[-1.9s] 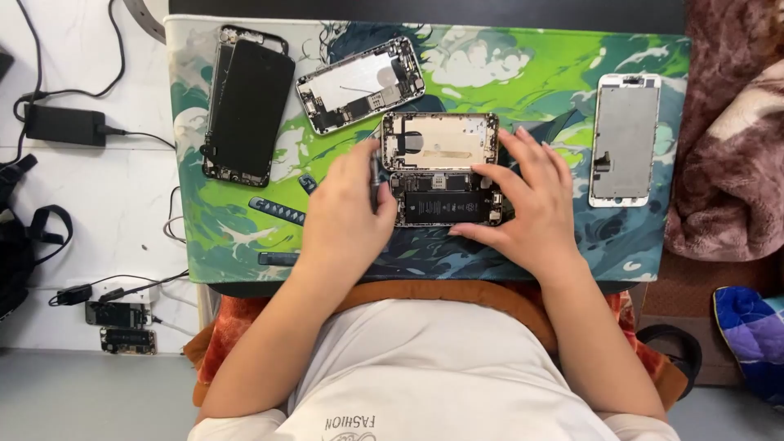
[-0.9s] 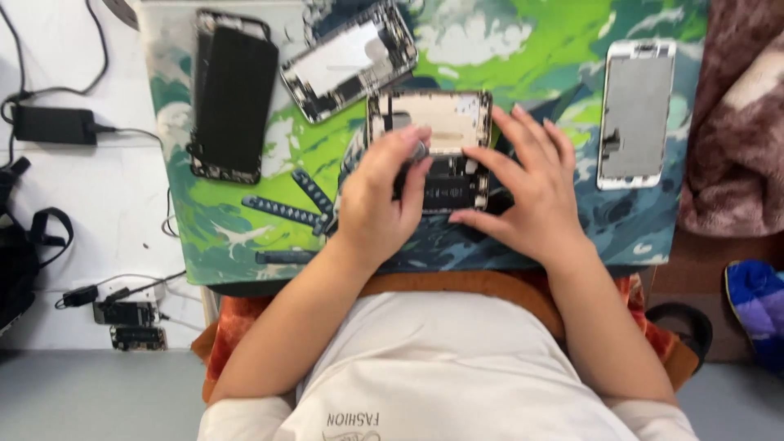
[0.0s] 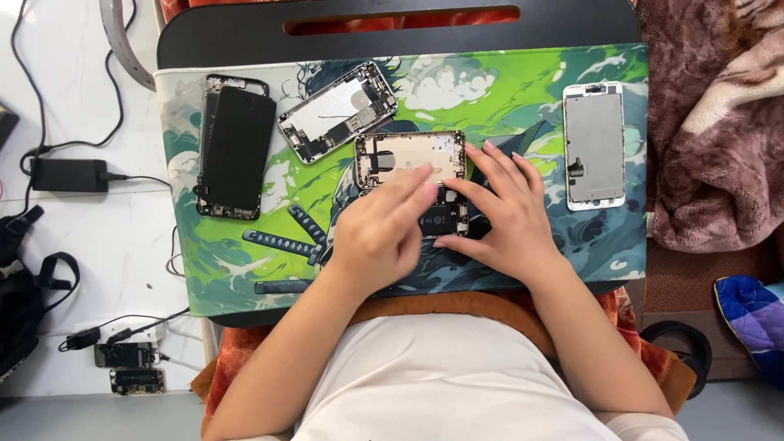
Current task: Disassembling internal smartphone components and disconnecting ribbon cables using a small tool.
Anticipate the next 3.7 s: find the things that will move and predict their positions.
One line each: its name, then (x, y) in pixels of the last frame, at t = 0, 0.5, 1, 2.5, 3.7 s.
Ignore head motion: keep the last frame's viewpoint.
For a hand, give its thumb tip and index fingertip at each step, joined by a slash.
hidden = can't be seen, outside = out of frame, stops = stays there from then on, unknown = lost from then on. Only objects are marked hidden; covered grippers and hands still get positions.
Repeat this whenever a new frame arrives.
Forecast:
left hand: (416, 203)/(439, 182) (397, 220)/(431, 181) (402, 223)/(439, 182) (415, 203)/(427, 173) (412, 192)/(418, 167)
right hand: (433, 239)/(445, 182) (433, 239)/(445, 182) (434, 241)/(447, 183) (427, 228)/(435, 183) (430, 214)/(438, 184)

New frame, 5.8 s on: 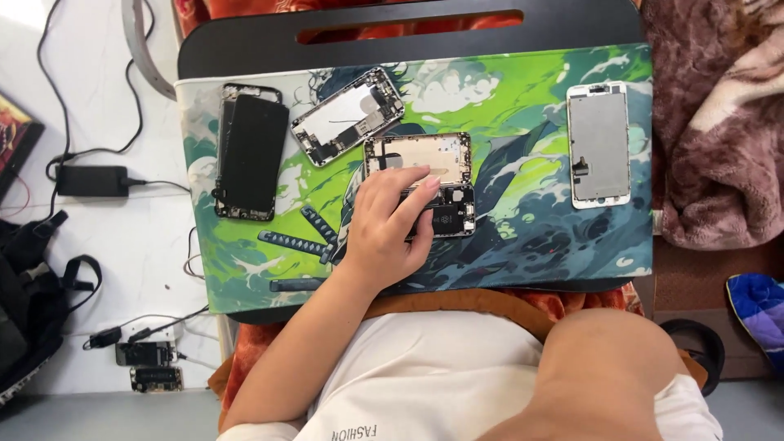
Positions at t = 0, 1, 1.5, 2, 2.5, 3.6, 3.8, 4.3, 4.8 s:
left hand: (429, 207)/(441, 177) (420, 206)/(438, 172) (424, 192)/(424, 164) (426, 192)/(424, 164) (426, 188)/(424, 158) (425, 190)/(426, 160) (425, 190)/(426, 161) (424, 189)/(426, 160) (427, 197)/(445, 172)
right hand: (579, 414)/(547, 408) (442, 223)/(442, 176) (442, 204)/(445, 181) (441, 198)/(446, 185) stops

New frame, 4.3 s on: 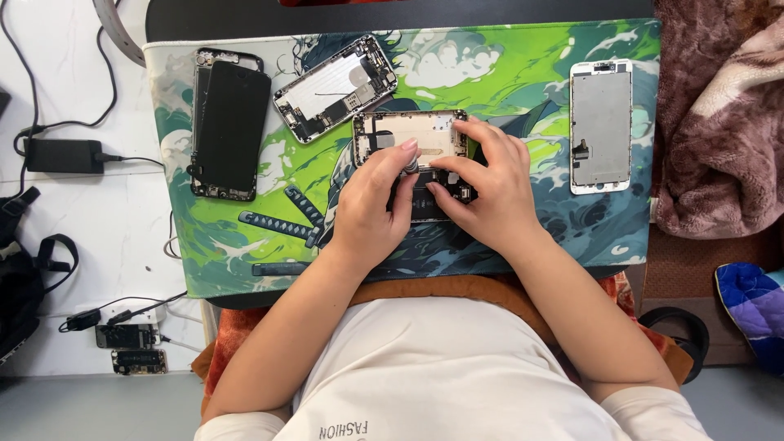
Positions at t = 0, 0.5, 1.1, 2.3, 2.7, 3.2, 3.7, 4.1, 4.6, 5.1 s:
small grey precision screwdriver: (410, 164) hidden hidden (402, 161) (408, 148) (415, 162) (436, 164) (438, 163) stops
opened phone with black battery: (419, 196) (428, 199) (420, 196) (426, 197) (426, 197) (426, 197) (426, 197) (453, 201) (446, 198) (427, 196)
left hand: (413, 171)/(415, 140) (416, 180)/(435, 153) (419, 187)/(432, 149) (417, 175)/(377, 131) (420, 162)/(387, 110) (424, 172)/(418, 138) (433, 169)/(450, 139) (434, 197)/(477, 169) (435, 172)/(463, 145) (449, 171)/(441, 133)
right hand: (430, 180)/(435, 165) (431, 179)/(437, 164) (429, 180)/(435, 164) (445, 173)/(449, 173) (456, 170)/(461, 173) (493, 162)/(498, 174) (471, 185)/(475, 189) (476, 185)/(476, 189) (487, 175)/(482, 184) (459, 180)/(462, 182)

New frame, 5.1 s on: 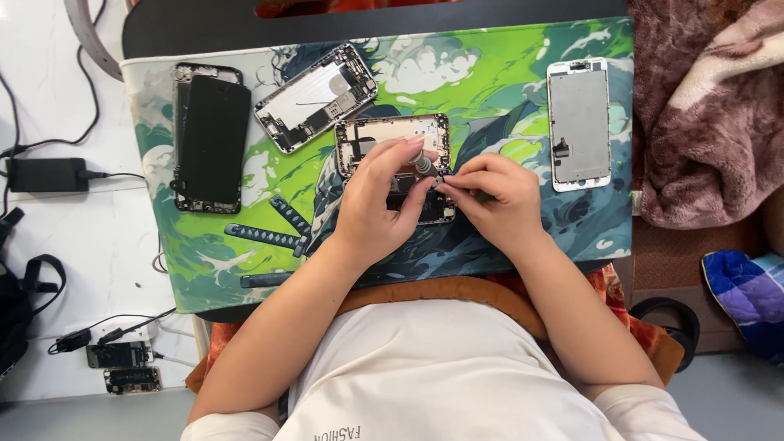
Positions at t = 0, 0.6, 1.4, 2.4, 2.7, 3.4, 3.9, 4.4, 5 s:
small grey precision screwdriver: (424, 164) (418, 174) (409, 161) (436, 177) (434, 174) (419, 164) (434, 170) (431, 172) (441, 166)
left hand: (432, 174)/(420, 138) (423, 181)/(421, 151) (412, 167)/(413, 139) (419, 191)/(458, 166) (414, 199)/(454, 165) (425, 173)/(414, 135) (438, 177)/(428, 142) (433, 179)/(433, 148) (442, 175)/(447, 146)
right hand: (444, 182)/(446, 184) (464, 176)/(461, 176) (455, 176)/(453, 178) (457, 177)/(455, 177) (458, 177)/(454, 178) (452, 179)/(451, 181) (451, 180)/(449, 182) (468, 169)/(466, 170) (460, 182)/(461, 184)

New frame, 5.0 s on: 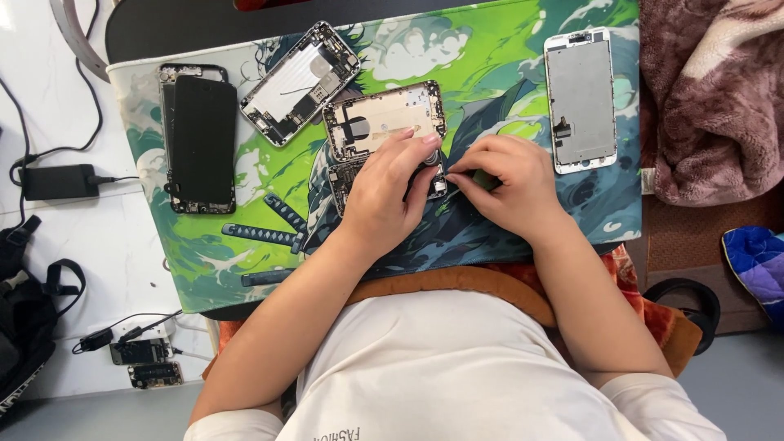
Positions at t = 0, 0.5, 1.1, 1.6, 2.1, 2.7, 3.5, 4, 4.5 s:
small grey precision screwdriver: (431, 153) (446, 181) (428, 155) (433, 160) (427, 150) (438, 159) (453, 170) hidden hidden
opened phone with black battery: (402, 184) (354, 184) (343, 186) (401, 187) (402, 180) (346, 182) (404, 178) (344, 183) (340, 182)
left hand: (434, 163)/(435, 132) (433, 192)/(479, 175) (440, 174)/(460, 145) (435, 167)/(430, 135) (432, 158)/(426, 126) (438, 162)/(448, 135) (424, 183)/(465, 152) (440, 165)/(462, 137) (433, 168)/(458, 137)

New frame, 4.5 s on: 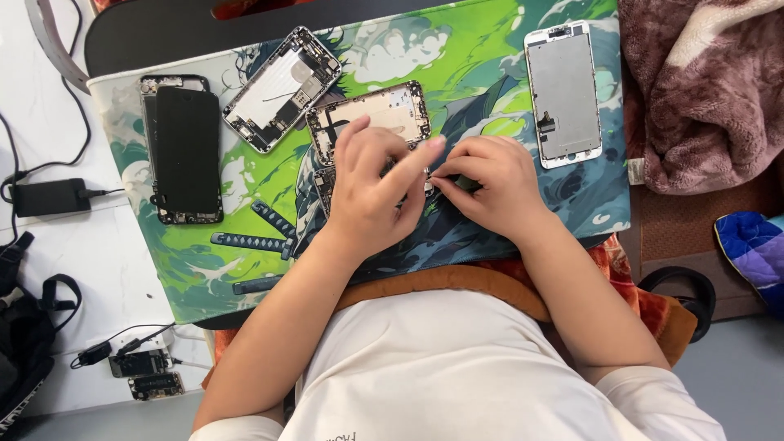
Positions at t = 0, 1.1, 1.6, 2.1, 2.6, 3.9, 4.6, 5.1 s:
small grey precision screwdriver: hidden (420, 154) (420, 155) (424, 163) (412, 171) hidden hidden (419, 169)
left hand: (419, 169)/(440, 137) (423, 157)/(429, 125) (422, 159)/(429, 128) (430, 168)/(427, 139) (415, 176)/(413, 149) (417, 189)/(448, 168) (422, 179)/(436, 150) (420, 173)/(421, 144)

